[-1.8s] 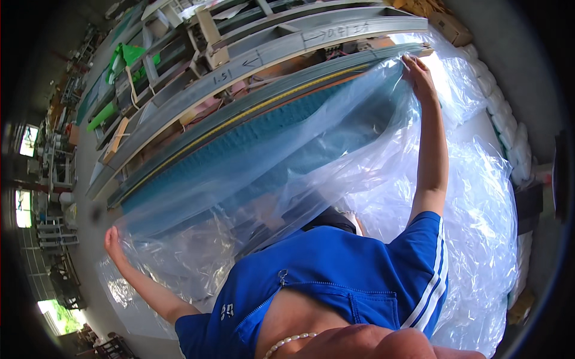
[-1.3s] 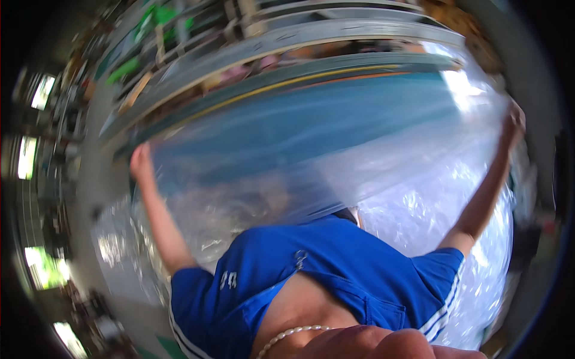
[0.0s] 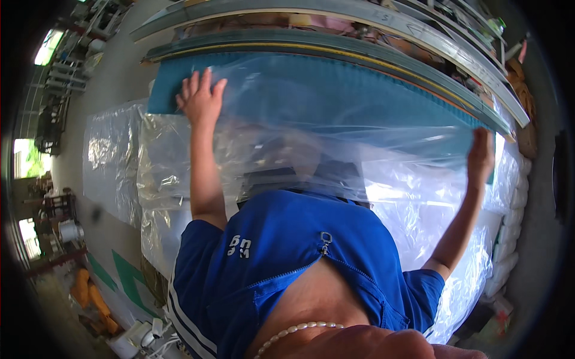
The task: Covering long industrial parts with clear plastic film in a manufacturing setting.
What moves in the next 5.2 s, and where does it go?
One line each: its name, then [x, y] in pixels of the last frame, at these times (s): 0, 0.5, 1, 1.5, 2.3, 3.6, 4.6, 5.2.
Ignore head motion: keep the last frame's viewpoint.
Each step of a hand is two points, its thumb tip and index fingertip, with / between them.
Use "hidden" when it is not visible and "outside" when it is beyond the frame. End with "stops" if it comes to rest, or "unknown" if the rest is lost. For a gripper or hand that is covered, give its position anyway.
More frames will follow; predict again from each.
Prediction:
clear plastic film: [332, 139] [319, 130] [320, 126] [315, 127] [343, 118] [317, 113] [367, 130] [379, 153]
left hand: [224, 83]/[208, 70] [225, 68]/[214, 57] [232, 59]/[222, 61] [202, 52]/[206, 50] [107, 64]/[110, 61] [176, 45]/[174, 49] [298, 93]/[296, 79] [276, 82]/[275, 68]
right hand: [478, 133]/[478, 130] [473, 143]/[476, 144] [473, 143]/[475, 143] [474, 144]/[477, 149] [522, 148]/[520, 142] [486, 109]/[486, 116] [506, 142]/[513, 147] [458, 208]/[471, 218]

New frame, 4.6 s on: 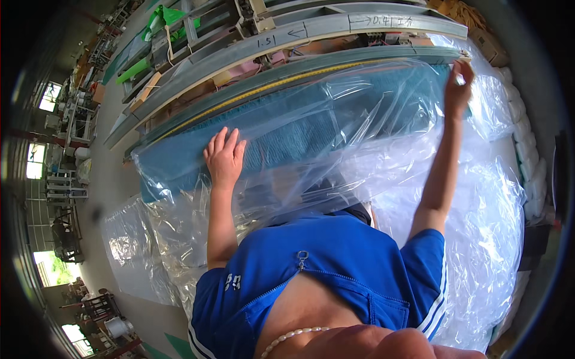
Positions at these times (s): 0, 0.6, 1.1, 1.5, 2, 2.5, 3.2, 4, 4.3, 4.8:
clear plastic film: [310, 144] [347, 153] [371, 162] [327, 182] [279, 195] [275, 187] [228, 171] [296, 152] [345, 155] [373, 149]
left hand: [244, 143]/[237, 133] [225, 142]/[220, 131] [200, 156]/[190, 147] [371, 191]/[378, 189] [233, 206]/[235, 202] [249, 236]/[248, 227] [124, 204]/[117, 193] [163, 135]/[158, 130] [351, 210]/[363, 198] [381, 201]/[384, 197]
right hand: [452, 64]/[462, 63] [455, 156]/[473, 157] [506, 174]/[507, 167] [541, 191]/[544, 183] [516, 73]/[516, 62] [473, 36]/[473, 25] [450, 73]/[450, 70] [467, 106]/[473, 101] [447, 74]/[449, 76] [446, 71]/[447, 74]

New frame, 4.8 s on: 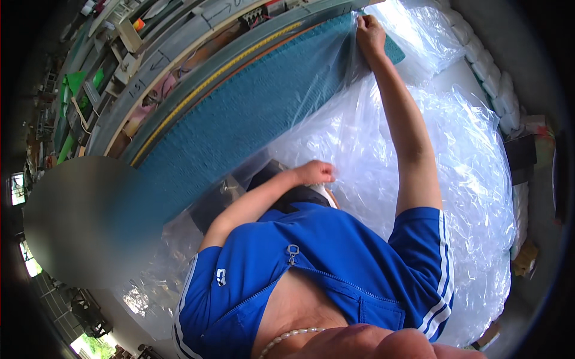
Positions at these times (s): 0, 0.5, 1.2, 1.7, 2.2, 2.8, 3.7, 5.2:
clear plastic film: [301, 130] [300, 122] [301, 126] [303, 130] [287, 155] [269, 181] [272, 180] [298, 125]
left hand: [331, 178]/[334, 171] [205, 150]/[208, 158] [206, 128]/[203, 136] [204, 146]/[199, 151] [173, 154]/[171, 147] [242, 140]/[244, 140] [243, 121]/[251, 118] [226, 134]/[218, 122]
right hand: [358, 16]/[362, 19] [364, 19]/[363, 20] [396, 43]/[388, 47] [394, 53]/[391, 40] [368, 81]/[358, 74] [312, 118]/[303, 108] [313, 134]/[311, 119] [359, 26]/[365, 30]

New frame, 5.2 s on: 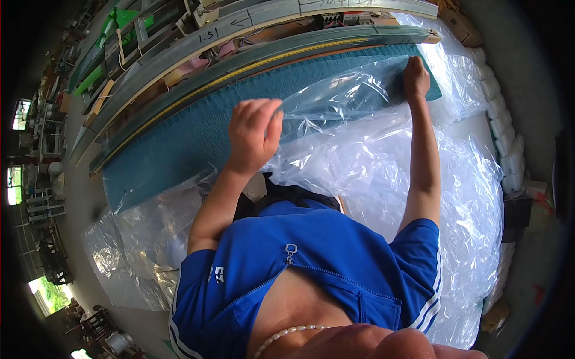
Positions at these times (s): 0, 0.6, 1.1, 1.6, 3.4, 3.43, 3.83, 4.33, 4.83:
clear plastic film: [341, 126] [328, 125] [330, 121] [269, 106] [214, 176] [214, 176] [222, 173] stops
left hand: [282, 111]/[280, 96] [246, 110]/[245, 108] [288, 158]/[289, 150] [174, 173]/[160, 138] [118, 180]/[108, 178] [121, 180]/[112, 178] [128, 180]/[125, 180] [125, 170]/[122, 168] [129, 172]/[127, 171]
right hand: [411, 57]/[414, 62] [411, 55]/[412, 58] [409, 52]/[410, 55] [421, 51]/[418, 55] [447, 75]/[450, 76] [446, 75]/[449, 76] [448, 75]/[451, 76] [473, 84]/[471, 84] [501, 109]/[498, 106]

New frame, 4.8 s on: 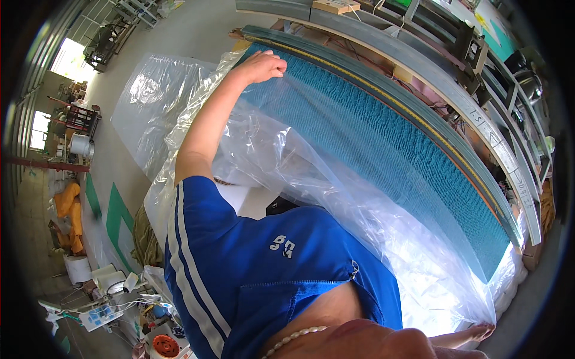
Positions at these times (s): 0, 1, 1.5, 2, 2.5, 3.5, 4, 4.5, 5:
clear plastic film: [355, 180] [423, 196] [397, 172] [371, 160] [387, 170] [360, 172] [350, 171] [389, 195] [415, 225]
left hand: [280, 75]/[278, 71] [231, 31]/[228, 31] [259, 33]/[256, 32] [250, 32]/[244, 36] [256, 34]/[254, 37] [385, 107]/[383, 109] [252, 68]/[238, 63] [260, 58]/[247, 51] [333, 208]/[340, 202]
right hand: [494, 327]/[495, 324] [522, 259]/[524, 257] [513, 250]/[516, 253] [513, 250]/[513, 253] [516, 275]/[517, 269] [407, 148]/[402, 139] [452, 180]/[453, 180] [498, 262]/[497, 260] [498, 240]/[498, 241]

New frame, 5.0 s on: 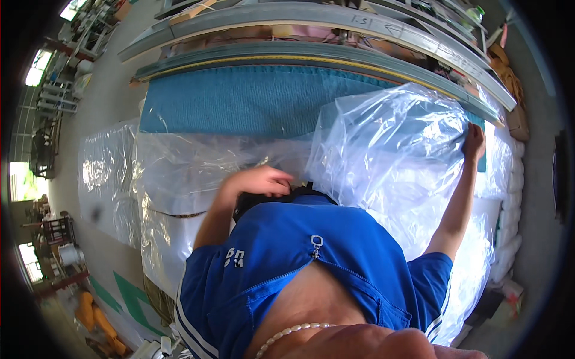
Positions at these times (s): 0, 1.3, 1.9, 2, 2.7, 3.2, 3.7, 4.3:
clear plastic film: [382, 157] [301, 128] [302, 160] [296, 158] [297, 165] [289, 151] [291, 149] [300, 146]
left hand: [283, 182]/[288, 174] [131, 133]/[136, 120] [166, 157]/[164, 159] [166, 138]/[164, 139] [179, 157]/[180, 154] [154, 114]/[140, 117] [165, 96]/[158, 102] [175, 99]/[171, 100]
right hand: [471, 124]/[472, 125] [473, 120]/[473, 119] [478, 140]/[477, 138] [478, 138]/[477, 137] [480, 137]/[479, 135] [478, 138]/[477, 136] [477, 137]/[476, 136] [498, 150]/[495, 146]

